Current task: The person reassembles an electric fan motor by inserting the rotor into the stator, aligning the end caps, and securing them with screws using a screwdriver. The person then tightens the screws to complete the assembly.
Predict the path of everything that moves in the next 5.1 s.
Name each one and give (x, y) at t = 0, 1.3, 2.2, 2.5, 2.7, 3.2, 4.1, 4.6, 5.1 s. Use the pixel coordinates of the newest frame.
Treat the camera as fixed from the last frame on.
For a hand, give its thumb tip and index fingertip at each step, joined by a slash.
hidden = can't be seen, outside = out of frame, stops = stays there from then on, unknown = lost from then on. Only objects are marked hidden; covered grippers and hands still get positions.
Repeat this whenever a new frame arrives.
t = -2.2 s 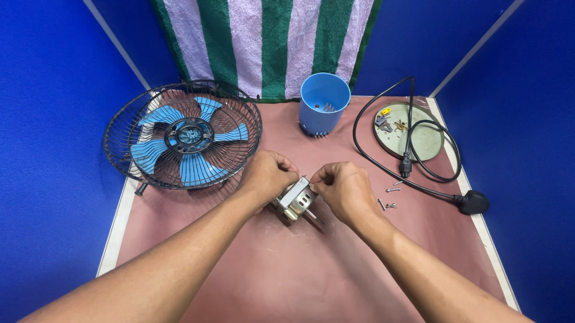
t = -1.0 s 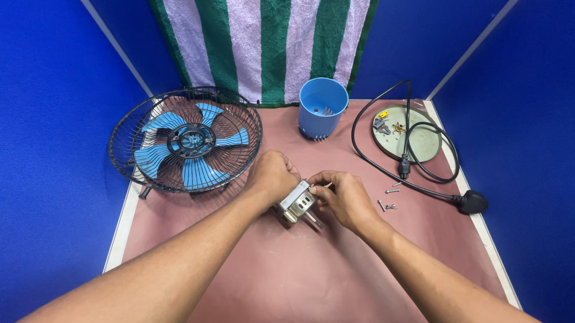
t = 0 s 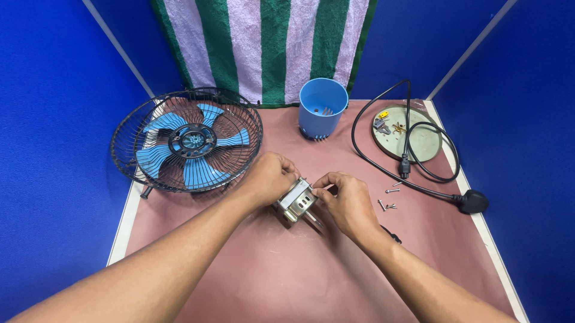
small silver fan motor: (296, 201) (304, 195) (309, 197) (307, 195) stops
screwdriver with black and red handle: (385, 230) (358, 213) (365, 225) (363, 225) (368, 227) (367, 228) (362, 229) (363, 231) (361, 226)
left hand: (294, 177)/(297, 179) (316, 210)/(301, 179) (320, 210)/(306, 182) (323, 206)/(305, 182) (323, 203)/(305, 181) (325, 204)/(307, 181) (327, 208)/(307, 180) (325, 208)/(306, 184) (322, 204)/(304, 183)
right hand: (316, 192)/(317, 190) (369, 232)/(369, 222) (372, 239)/(369, 231) (369, 238)/(369, 230) (373, 239)/(372, 232) (372, 240)/(368, 231) (367, 245)/(366, 243) (368, 246)/(366, 245) (368, 234)/(367, 244)

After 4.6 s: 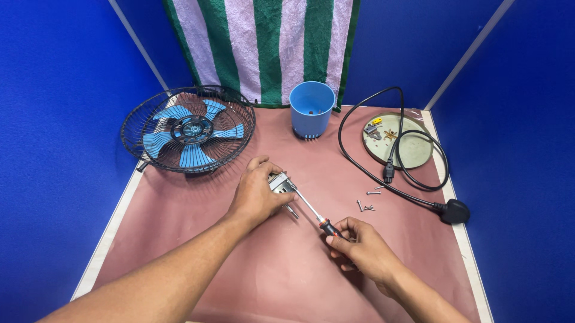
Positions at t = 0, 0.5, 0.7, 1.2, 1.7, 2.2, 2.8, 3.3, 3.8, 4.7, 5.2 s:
small silver fan motor: (279, 186) (278, 184) (278, 184) (277, 184) (277, 184) (278, 183) (278, 182) (275, 181) (269, 179) stops
screwdriver with black and red handle: (323, 222) (322, 217) (321, 217) (321, 217) (322, 218) (322, 216) (324, 214) (320, 214) (313, 215) (304, 215) (305, 217)
left hand: (293, 198)/(279, 175) (291, 195)/(278, 174) (292, 194)/(278, 174) (291, 194)/(278, 177) (290, 195)/(278, 175) (293, 195)/(280, 173) (293, 194)/(279, 172) (288, 192)/(276, 172) (282, 191)/(270, 171) (278, 191)/(267, 167) (279, 191)/(268, 163)
right hand: (329, 238)/(330, 238) (330, 227)/(331, 237) (333, 227)/(336, 233) (323, 231)/(329, 236) (336, 226)/(328, 245) (337, 220)/(333, 239) (333, 224)/(336, 238) (335, 219)/(327, 239) (326, 224)/(318, 240) (307, 236)/(313, 236) (307, 237)/(313, 237)

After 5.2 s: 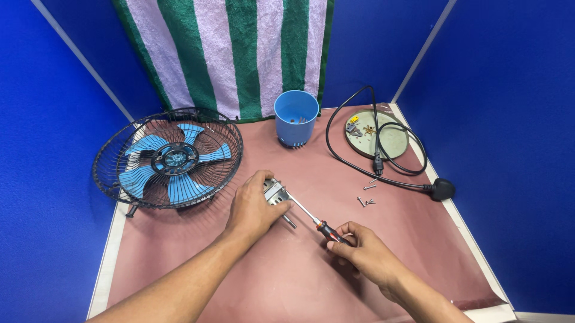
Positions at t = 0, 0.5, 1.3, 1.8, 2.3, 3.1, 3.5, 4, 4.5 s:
screwdriver with black and red handle: (321, 225) (321, 225) (318, 224) (320, 227) (320, 227) (321, 216) stops
left hand: (290, 206)/(271, 179) (290, 205)/(271, 182) (288, 205)/(273, 185) (288, 205)/(272, 185) (288, 205)/(272, 186) (288, 198)/(268, 181) stops
right hand: (329, 246)/(333, 244) (330, 246)/(334, 244) (333, 234)/(328, 247) (339, 241)/(330, 248) (341, 240)/(330, 249) (336, 228)/(333, 234) (333, 224)/(334, 227) (331, 221)/(330, 230) (327, 232)/(339, 229)

